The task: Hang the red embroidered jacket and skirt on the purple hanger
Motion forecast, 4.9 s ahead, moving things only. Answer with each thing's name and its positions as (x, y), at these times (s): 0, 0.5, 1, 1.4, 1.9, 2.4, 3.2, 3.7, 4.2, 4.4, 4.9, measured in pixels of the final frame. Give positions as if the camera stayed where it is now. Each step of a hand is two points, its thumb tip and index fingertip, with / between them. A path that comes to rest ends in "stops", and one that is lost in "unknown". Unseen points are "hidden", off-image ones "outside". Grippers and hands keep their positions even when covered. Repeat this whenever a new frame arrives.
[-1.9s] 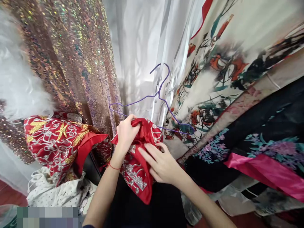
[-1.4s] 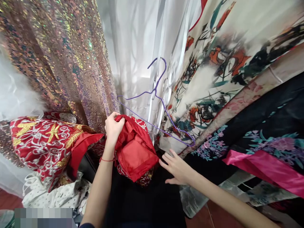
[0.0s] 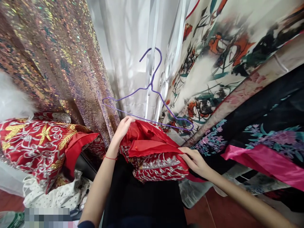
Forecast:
red embroidered skirt: (152, 152) (154, 152) (156, 152) (156, 144) (152, 149) (154, 148) (150, 142) (162, 138) (157, 145) (162, 145) (161, 142)
purple wire hanger: (150, 96) (150, 96) (150, 96) (149, 97) (153, 96) (155, 96) (155, 96) (162, 93) (159, 97) (162, 95) (165, 93)
left hand: (133, 119)/(136, 120) (136, 119)/(138, 120) (136, 124)/(138, 123) (141, 130)/(145, 130) (135, 135)/(129, 127) (130, 142)/(127, 134) (103, 105)/(105, 109) (128, 104)/(130, 110) (110, 112)/(110, 108) (125, 109)/(123, 109) (133, 109)/(130, 106)
right hand: (180, 154)/(173, 152) (184, 150)/(189, 148) (193, 132)/(197, 139) (160, 105)/(168, 107) (161, 112)/(168, 118) (174, 115)/(180, 117) (179, 119)/(187, 123) (195, 101)/(193, 107) (197, 124)/(194, 123) (209, 134)/(201, 129) (194, 122)/(196, 121)

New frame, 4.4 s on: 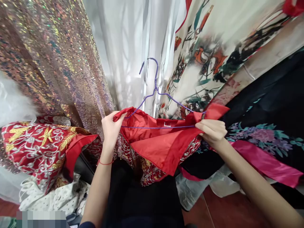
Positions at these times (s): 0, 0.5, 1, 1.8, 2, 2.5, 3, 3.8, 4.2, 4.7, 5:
red embroidered skirt: (157, 144) (156, 142) (156, 150) (154, 150) (157, 150) (157, 148) (159, 148) (154, 154) (156, 156) (157, 153) (163, 151)
purple wire hanger: (156, 99) (159, 97) (158, 99) (150, 100) (150, 101) (152, 102) (151, 101) (149, 99) stops
left hand: (123, 112)/(121, 112) (130, 112)/(127, 109) (135, 115)/(136, 113) (125, 112)/(126, 109) (126, 113)/(127, 109) (125, 114)/(126, 110) (126, 113)/(127, 111) (129, 113)/(130, 111) (127, 113)/(128, 112) (125, 113)/(127, 111) (125, 112)/(126, 110)
right hand: (197, 133)/(193, 130) (185, 123)/(188, 123) (180, 143)/(182, 143) (195, 148)/(187, 145) (206, 140)/(194, 135) (207, 135)/(212, 134) (207, 137)/(212, 137) (185, 180)/(178, 181) (198, 170)/(191, 167) (220, 154)/(211, 155) (238, 153)/(228, 150)

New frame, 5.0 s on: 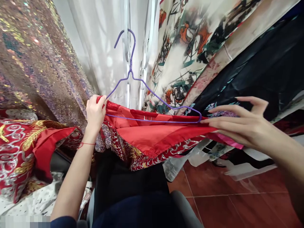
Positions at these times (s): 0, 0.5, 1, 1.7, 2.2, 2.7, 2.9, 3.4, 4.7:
red embroidered skirt: (150, 136) (144, 127) (133, 133) (127, 133) (128, 134) (131, 127) (132, 126) (135, 124) (128, 117)
purple wire hanger: (131, 87) (131, 86) (131, 86) (128, 85) (128, 85) (133, 72) (133, 72) (133, 72) (130, 74)
left hand: (106, 101)/(107, 99) (105, 101)/(106, 100) (104, 107)/(104, 104) (95, 109)/(95, 106) (95, 110)/(95, 108) (87, 114)/(90, 103) (84, 106)/(84, 96) (112, 100)/(112, 90) (101, 96)/(105, 93)
right hand: (213, 128)/(205, 127) (176, 79)/(174, 85) (150, 112)/(141, 100) (144, 122)/(132, 115) (122, 124)/(124, 124) (121, 92)/(122, 96) (122, 90)/(122, 94) (121, 88)/(120, 93) (117, 86)/(118, 92)

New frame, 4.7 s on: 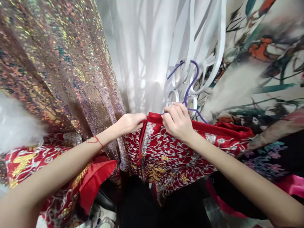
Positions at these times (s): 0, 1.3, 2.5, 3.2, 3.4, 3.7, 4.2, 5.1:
red embroidered skirt: (176, 152) (170, 156) (171, 159) (175, 152) (176, 150) stops
purple wire hanger: (185, 103) (184, 109) (184, 103) (183, 112) stops
left hand: (142, 122)/(145, 119) (141, 127)/(147, 123) (155, 120)/(146, 123) (147, 109)/(135, 119) (147, 109)/(135, 120) (137, 99)/(131, 116) (134, 95)/(130, 113) (138, 99)/(131, 116)
right hand: (164, 115)/(163, 120) (159, 119)/(160, 121) (156, 113)/(157, 115) (138, 156)/(139, 156) (139, 154)/(142, 159) (139, 153)/(139, 156) (139, 153)/(140, 157) (140, 150)/(139, 153)

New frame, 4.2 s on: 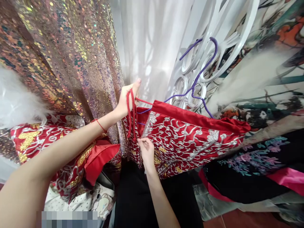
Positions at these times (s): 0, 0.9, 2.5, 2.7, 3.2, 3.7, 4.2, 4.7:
red embroidered skirt: (180, 136) (179, 137) (181, 147) (178, 149) (177, 149) (172, 151) stops
left hand: (141, 76)/(134, 97) (144, 81)/(135, 100) (143, 152)/(142, 145) (137, 129)/(134, 125) (126, 103)/(127, 105) (130, 107)/(132, 121) (128, 119)/(129, 128) (140, 118)/(139, 127)
right hand: (139, 138)/(139, 142) (141, 135)/(139, 138) (153, 140)/(149, 142) (243, 134)/(239, 136) (250, 136)/(237, 136) (235, 110)/(217, 117) (171, 151)/(178, 134) (153, 122)/(151, 122)

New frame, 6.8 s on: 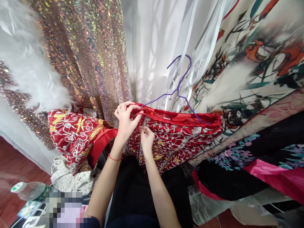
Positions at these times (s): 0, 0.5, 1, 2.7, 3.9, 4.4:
red embroidered skirt: (166, 136) (169, 136) (169, 136) (169, 147) (170, 143) (170, 140)
left hand: (140, 112)/(139, 109) (132, 132)/(136, 130) (140, 132)/(143, 133) (143, 159)/(142, 157) (145, 153)/(137, 146) (137, 151)/(132, 148)
right hand: (141, 128)/(139, 129) (142, 128)/(141, 135) (142, 128)/(140, 135) (151, 156)/(147, 153) (151, 156)/(148, 160) (155, 157)/(151, 159)

